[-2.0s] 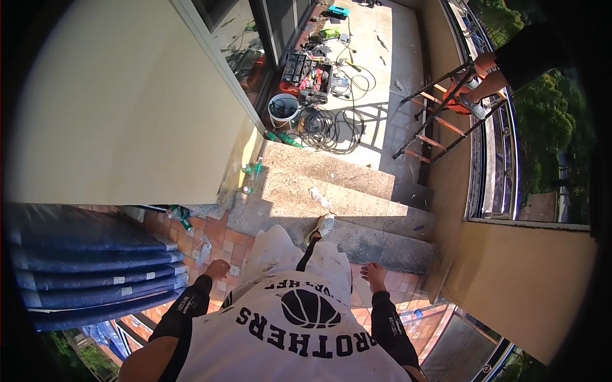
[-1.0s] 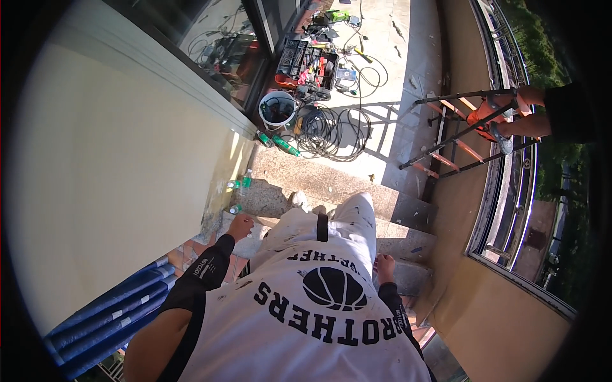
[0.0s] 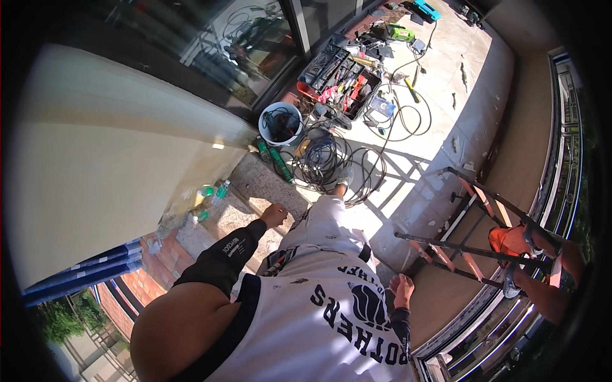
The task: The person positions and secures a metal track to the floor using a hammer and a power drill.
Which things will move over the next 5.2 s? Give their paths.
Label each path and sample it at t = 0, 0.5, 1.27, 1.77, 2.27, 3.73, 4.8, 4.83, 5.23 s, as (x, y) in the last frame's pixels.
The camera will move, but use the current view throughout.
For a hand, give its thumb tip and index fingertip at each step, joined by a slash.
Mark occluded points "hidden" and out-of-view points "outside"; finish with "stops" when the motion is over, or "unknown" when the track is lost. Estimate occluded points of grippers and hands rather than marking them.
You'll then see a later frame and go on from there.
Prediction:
orange mallet: hidden hidden hidden hidden hidden (338, 178) (305, 178) (301, 176) (306, 236)
blue and black cordless drill: hidden hidden (318, 110) (318, 110) (318, 110) (318, 110) (339, 91) (345, 87) (357, 101)
left hand: (288, 212)/(287, 215) (308, 197)/(306, 200) (305, 200)/(304, 201) (289, 141)/(288, 140) (292, 140)/(290, 137) (331, 188)/(333, 183) (306, 183)/(306, 185) (301, 182)/(301, 184) (311, 234)/(319, 238)
right hand: (401, 274)/(398, 275) (422, 210)/(419, 213) (398, 141)/(397, 145) (332, 178)/(333, 182) (318, 178)/(318, 182) (306, 123)/(309, 123) (345, 93)/(341, 77) (352, 89)/(349, 72) (363, 102)/(358, 86)

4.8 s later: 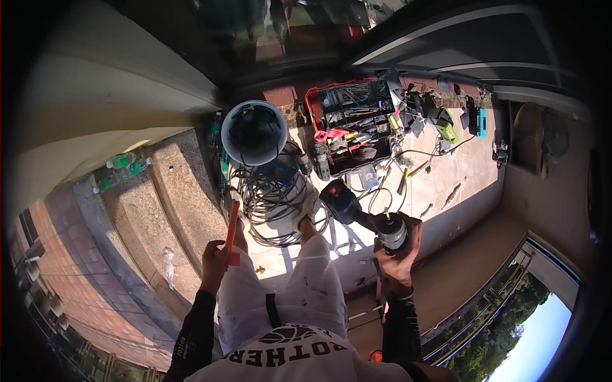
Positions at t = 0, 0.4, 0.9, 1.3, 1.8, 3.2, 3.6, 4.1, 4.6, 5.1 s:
orange mallet: (231, 237) (210, 289) (285, 310) (239, 305) (135, 294) (70, 316) (78, 333) (38, 277) hidden hidden
blue and black cordless drill: (366, 218) (359, 217) (338, 218) (319, 219) hidden hidden hidden hidden hidden hidden
left hand: (228, 247)/(227, 246) (215, 297)/(221, 301) (282, 321)/(286, 322) (230, 323)/(236, 325) (135, 325)/(142, 326) (62, 330)/(66, 330) (65, 332)/(70, 335) unknown
right hand: (371, 230)/(390, 210) (364, 227)/(375, 204) (382, 219)/(387, 210) (305, 231)/(298, 218) (188, 248)/(190, 232) unknown

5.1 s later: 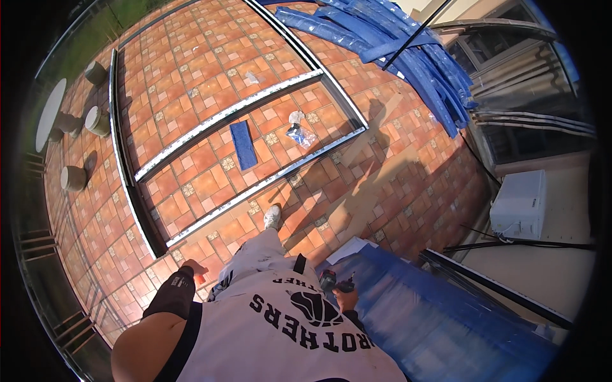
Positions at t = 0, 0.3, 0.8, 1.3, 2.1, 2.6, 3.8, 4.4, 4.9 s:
orange mallet: (199, 277) (242, 166) (230, 155) (233, 122) (280, 69) (312, 67) (325, 76) stops
blue and black cordless drill: (337, 284) (352, 247) (376, 170) (376, 120) (357, 78) (349, 88) stops
short metal crossbar with white printed film: (226, 115) (226, 115) (226, 115) (226, 115) (226, 115) (226, 115) (269, 117) (269, 120) (270, 123)
long dark metal track with white film: (301, 50) (301, 50) (301, 50) (301, 50) (301, 50) (301, 50) (301, 50) (305, 61) (307, 61)
left hand: (209, 270)/(198, 276) (247, 167)/(239, 172) (218, 146)/(212, 153) (237, 104)/(228, 109) (278, 56)/(279, 58) (306, 53)/(307, 55) (304, 91)/(303, 84) stops
right hand: (332, 289)/(342, 286) (348, 254)/(356, 254) (362, 179)/(369, 181) (380, 131)/(383, 135) (359, 86)/(365, 87) (352, 95)/(357, 95) (330, 80)/(332, 79) (327, 91)/(327, 91) (330, 90)/(329, 89)

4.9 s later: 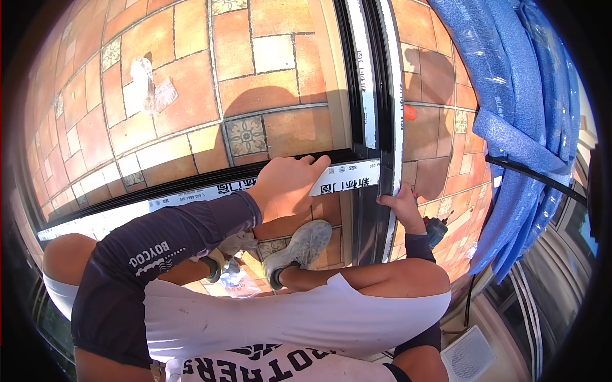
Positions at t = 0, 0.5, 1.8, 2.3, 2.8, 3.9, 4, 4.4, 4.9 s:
short metal crossbar with white printed film: (201, 196) (221, 181) (245, 153) (247, 162) (250, 165) (245, 166) (245, 167) (263, 171) (234, 178)
long dark metal track with white film: (382, 119) (389, 116) (364, 95) (358, 103) (363, 106) (362, 103) (365, 106) (376, 110) (378, 117)
left hand: (308, 193)/(318, 167) (301, 190)/(313, 159) (291, 172)/(299, 140) (292, 178)/(301, 147) (292, 179)/(301, 146) (295, 177)/(305, 146) (294, 177)/(305, 145) (310, 178)/(326, 138) (364, 158)/(384, 146)
right hand: (380, 199)/(380, 187) (374, 197)/(374, 183) (364, 192)/(364, 172) (362, 193)/(365, 164) (363, 191)/(365, 174) (361, 199)/(369, 166) (361, 198)/(370, 165) (363, 192)/(376, 167) (362, 246)/(381, 233)

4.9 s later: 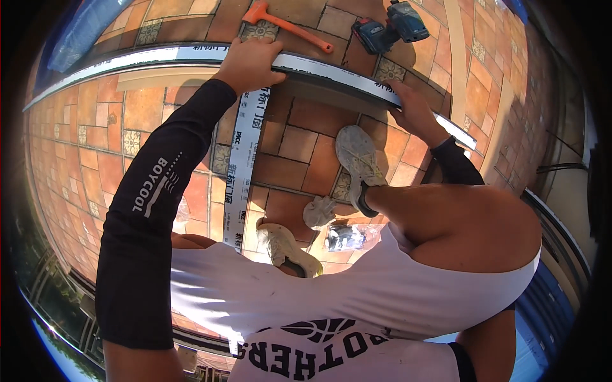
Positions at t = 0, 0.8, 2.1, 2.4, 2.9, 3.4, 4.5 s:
orange mallet: (285, 26) (285, 26) (285, 26) (285, 26) (285, 26) (285, 26) (250, 11)
short metal crossbar with white printed film: (237, 191) (237, 191) (237, 191) (237, 191) (237, 191) (237, 191) (226, 206)
long dark metal track with white film: (225, 59) (241, 49) (265, 33) (241, 39) (242, 41) (233, 40) (214, 39)
left hand: (276, 73)/(271, 49) (279, 48)/(268, 29) (312, 51)/(256, 37) (318, 63)/(273, 50) (322, 62)/(276, 47) (337, 71)/(301, 38) (267, 94)/(239, 92)
right hand: (390, 106)/(383, 80) (458, 151)/(462, 150) (450, 111)/(454, 113) (448, 114)/(464, 116) (455, 118)/(467, 118) (468, 120)/(473, 110) (266, 6)/(247, 6)

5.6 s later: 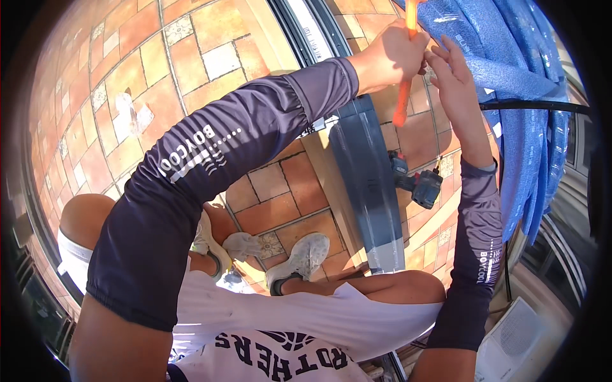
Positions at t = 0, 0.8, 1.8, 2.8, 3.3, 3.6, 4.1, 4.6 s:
orange mallet: (408, 53) (356, 80) (351, 74) (385, 91) stops
short metal crossbar with white printed film: (311, 127) (311, 127) (311, 127) (189, 171) (188, 171) (188, 170) (190, 170) (181, 181)
long dark metal track with white film: (330, 57) (341, 84) (340, 93) (334, 88) (324, 88) (322, 89) (320, 85) (310, 85)
left hand: (424, 38)/(420, 51) (304, 77)/(299, 75) (298, 83)/(293, 73) (250, 155)/(254, 123) (244, 156)/(248, 118) (246, 154)/(249, 121) (253, 154)/(252, 120) (259, 153)/(260, 119)
right hand: (415, 59)/(424, 40) (389, 108)/(387, 92) (385, 92)/(379, 76) (348, 135)/(366, 131) (337, 143)/(353, 131) (336, 143)/(346, 134) (335, 148)/(344, 139) (330, 150)/(343, 132)

